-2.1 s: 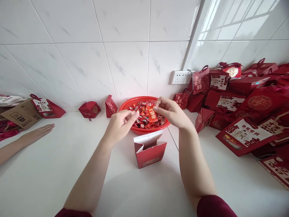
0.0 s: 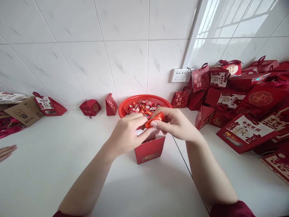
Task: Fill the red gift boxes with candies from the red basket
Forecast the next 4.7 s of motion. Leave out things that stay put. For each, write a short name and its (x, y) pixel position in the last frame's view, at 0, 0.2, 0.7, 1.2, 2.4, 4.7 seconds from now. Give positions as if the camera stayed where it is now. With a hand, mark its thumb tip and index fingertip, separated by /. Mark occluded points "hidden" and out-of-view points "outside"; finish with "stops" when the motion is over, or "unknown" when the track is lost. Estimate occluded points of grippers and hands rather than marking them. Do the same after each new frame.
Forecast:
red gift box with window: (149, 148) (151, 146) (157, 159) (152, 147) (154, 172) (106, 113)
orange-red candy packet: (154, 120) (167, 113) (173, 135) hidden hidden hidden
left hand: (152, 127)/(142, 133) (150, 139)/(149, 141) (154, 163)/(152, 156) (153, 144)/(157, 130) (154, 172)/(165, 164) (104, 113)/(101, 116)
right hand: (152, 126)/(154, 124) (162, 118)/(162, 114) (177, 133)/(171, 134) unknown

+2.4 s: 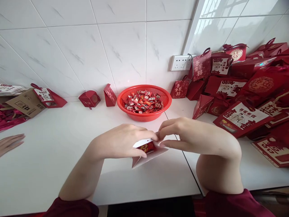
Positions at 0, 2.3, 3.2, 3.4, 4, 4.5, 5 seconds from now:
red gift box with window: (148, 152) (105, 103) (105, 99) stops
red floral gift box: (201, 101) (201, 101) (201, 101) (201, 101) (202, 102) (198, 108) (170, 119)
left hand: (148, 151)/(158, 145) (101, 104)/(99, 107) unknown
right hand: (163, 144)/(158, 146) (163, 111)/(159, 113) (214, 95)/(211, 97) (237, 97)/(232, 98) (187, 109)/(191, 110) (189, 107)/(188, 109) (170, 106)/(165, 115)

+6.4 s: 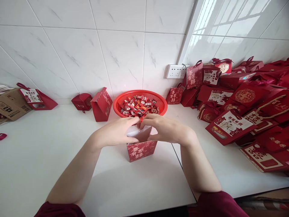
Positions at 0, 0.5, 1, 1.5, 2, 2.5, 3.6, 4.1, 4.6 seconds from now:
red floral gift box: (141, 145) (140, 151) (142, 143) (144, 146) (140, 140) (140, 141) (141, 141) (141, 141) (148, 144)
dark red and white candy packet: hidden hidden hidden hidden hidden hidden (137, 111) (154, 103) (155, 123)
left hand: (138, 139)/(136, 132) (137, 145)/(125, 149) unknown

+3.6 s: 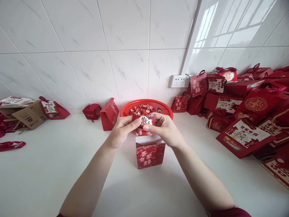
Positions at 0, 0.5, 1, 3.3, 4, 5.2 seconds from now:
red floral gift box: (150, 152) (150, 152) (156, 155) (151, 151) (149, 152) (149, 154)
dark red and white candy packet: (144, 121) (161, 114) (162, 134) (153, 150) stops
left hand: (141, 119)/(142, 129) (145, 130)/(147, 133) (151, 163)/(158, 150) (147, 153)/(152, 144) (145, 147)/(150, 143) (151, 134)/(147, 143)
right hand: (144, 130)/(144, 126) (165, 115)/(167, 116) (171, 132)/(170, 131) (155, 125)/(156, 122) unknown

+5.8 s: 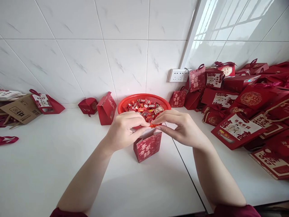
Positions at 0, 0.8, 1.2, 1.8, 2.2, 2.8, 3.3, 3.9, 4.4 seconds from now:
red floral gift box: (148, 146) (148, 146) (148, 146) (148, 146) (148, 146) (148, 146) (151, 147) (158, 156) hidden
orange-red candy packet: (149, 125) (151, 124) (152, 120) (152, 122) (151, 124) (155, 115) (163, 114) (176, 126) (150, 153)
left hand: (149, 127)/(150, 129) (148, 125)/(151, 128) (152, 126)/(152, 118) (151, 125)/(151, 121) (150, 127)/(152, 127) (147, 125)/(150, 124) (148, 145)/(146, 144) (154, 168)/(152, 155) unknown
right hand: (159, 127)/(153, 126) (157, 125)/(152, 123) (156, 126)/(155, 119) (155, 125)/(155, 123) (156, 127)/(156, 125) (159, 119)/(157, 115) (166, 117)/(163, 113) (184, 128)/(179, 122) (172, 151)/(166, 153)

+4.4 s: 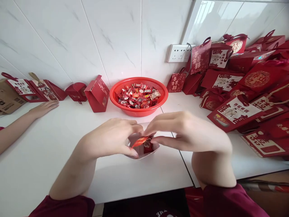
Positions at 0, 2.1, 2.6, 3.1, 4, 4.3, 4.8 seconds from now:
orange-red candy packet: (140, 142) (133, 141) stops
red and yellow candy packet: hidden hidden (146, 101) (146, 102) (137, 107) (139, 104) (153, 105)
right hand: (162, 141)/(156, 142) (144, 98)/(142, 98) (145, 110)/(146, 109) (145, 110)/(145, 108) (136, 103)/(136, 101) (139, 96)/(138, 100) (156, 102)/(152, 99)

